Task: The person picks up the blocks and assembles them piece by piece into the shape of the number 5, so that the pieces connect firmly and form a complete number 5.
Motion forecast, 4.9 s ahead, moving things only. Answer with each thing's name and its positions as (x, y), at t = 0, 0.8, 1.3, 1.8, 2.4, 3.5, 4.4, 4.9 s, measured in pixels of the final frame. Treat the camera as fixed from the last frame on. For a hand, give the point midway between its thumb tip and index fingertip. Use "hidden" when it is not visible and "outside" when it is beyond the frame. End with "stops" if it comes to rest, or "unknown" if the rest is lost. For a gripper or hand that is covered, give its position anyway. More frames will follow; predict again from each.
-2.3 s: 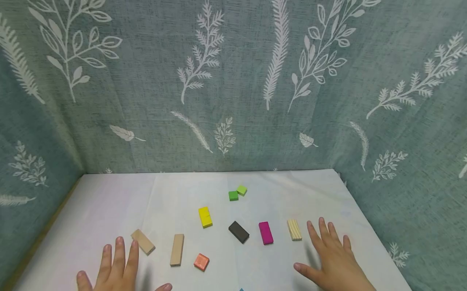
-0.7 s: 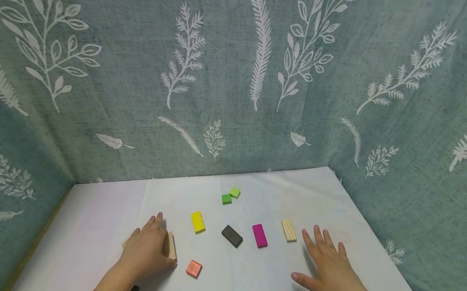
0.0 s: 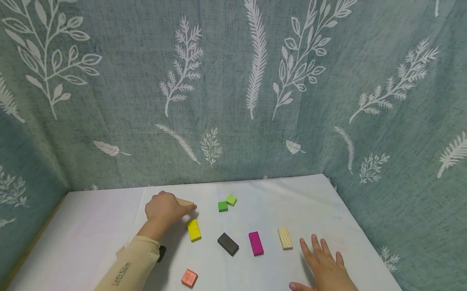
plain long wooden block: (183, 203) (203, 198) (203, 198) (209, 197) (202, 201) (202, 201) (202, 200) (207, 201)
small green block: (223, 206) (223, 206) (223, 206) (223, 206) (223, 206) (239, 203) (221, 201) (223, 200)
left hand: (177, 208) (190, 197) (192, 197) (200, 198) (183, 199) (189, 204) (186, 207) (190, 206)
right hand: (288, 259) (290, 263) (289, 264) (293, 268) (234, 234) (232, 208) (215, 201) (216, 201)

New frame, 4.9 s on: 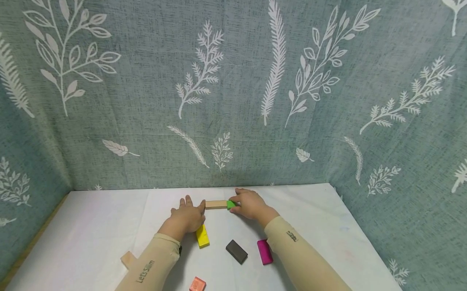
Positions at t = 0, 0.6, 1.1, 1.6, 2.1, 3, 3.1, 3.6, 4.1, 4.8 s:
plain long wooden block: (215, 205) (223, 205) stops
left hand: (198, 209) (211, 199) (219, 206) (176, 212) (165, 280) (169, 288) (170, 290) outside (176, 277) (194, 234)
right hand: (224, 205) (231, 202) (231, 204) (256, 223) (286, 283) (268, 274) (268, 275) (269, 275) stops

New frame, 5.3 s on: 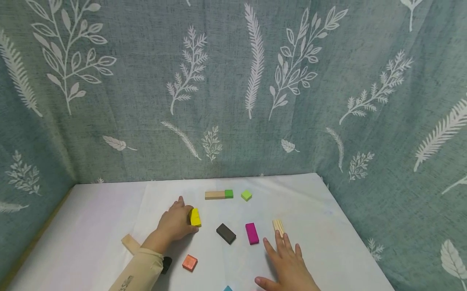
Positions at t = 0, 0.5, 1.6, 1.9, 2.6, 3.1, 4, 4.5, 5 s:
yellow block: (195, 217) (199, 204) (201, 201) stops
left hand: (189, 218) (193, 206) (195, 202) (195, 202) (195, 202) (195, 202) (185, 204) (127, 243) (174, 228)

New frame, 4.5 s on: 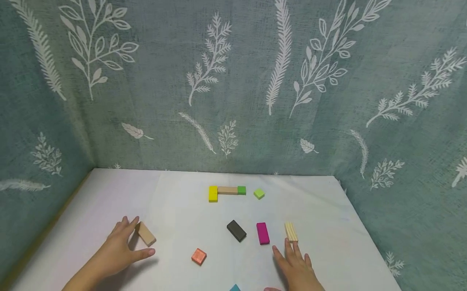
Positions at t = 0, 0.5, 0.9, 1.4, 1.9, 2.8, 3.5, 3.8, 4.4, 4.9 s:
dark brown block: (236, 230) (236, 230) (236, 230) (239, 230) (229, 227) (213, 214) stops
left hand: (140, 232) (187, 222) (227, 226) (233, 229) (225, 227) (209, 213) stops

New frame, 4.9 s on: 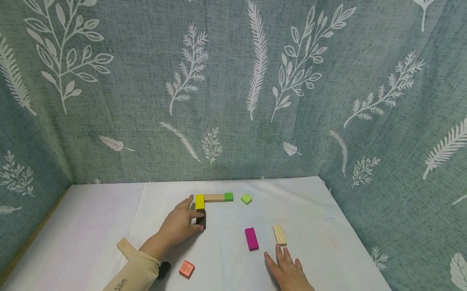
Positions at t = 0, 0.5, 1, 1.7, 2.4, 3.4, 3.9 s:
plain long wooden block: (127, 249) (127, 249) (127, 249) (127, 249) (126, 249) (139, 250) (209, 228)
left hand: (197, 222) (197, 222) (196, 220) (180, 211) (115, 212) (128, 213) (169, 209)
right hand: (255, 273) (254, 275) (255, 275) (251, 274) (126, 251) (142, 250) (208, 231)

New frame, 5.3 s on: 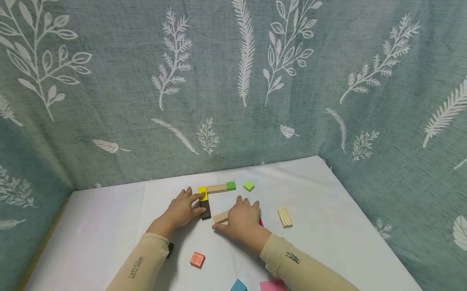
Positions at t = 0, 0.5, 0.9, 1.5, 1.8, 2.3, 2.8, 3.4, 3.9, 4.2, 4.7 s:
right hand: (220, 219) (218, 216) (219, 214) (219, 212) (221, 208) (253, 207) (252, 223) (245, 190) (244, 186) (244, 188) (242, 192)

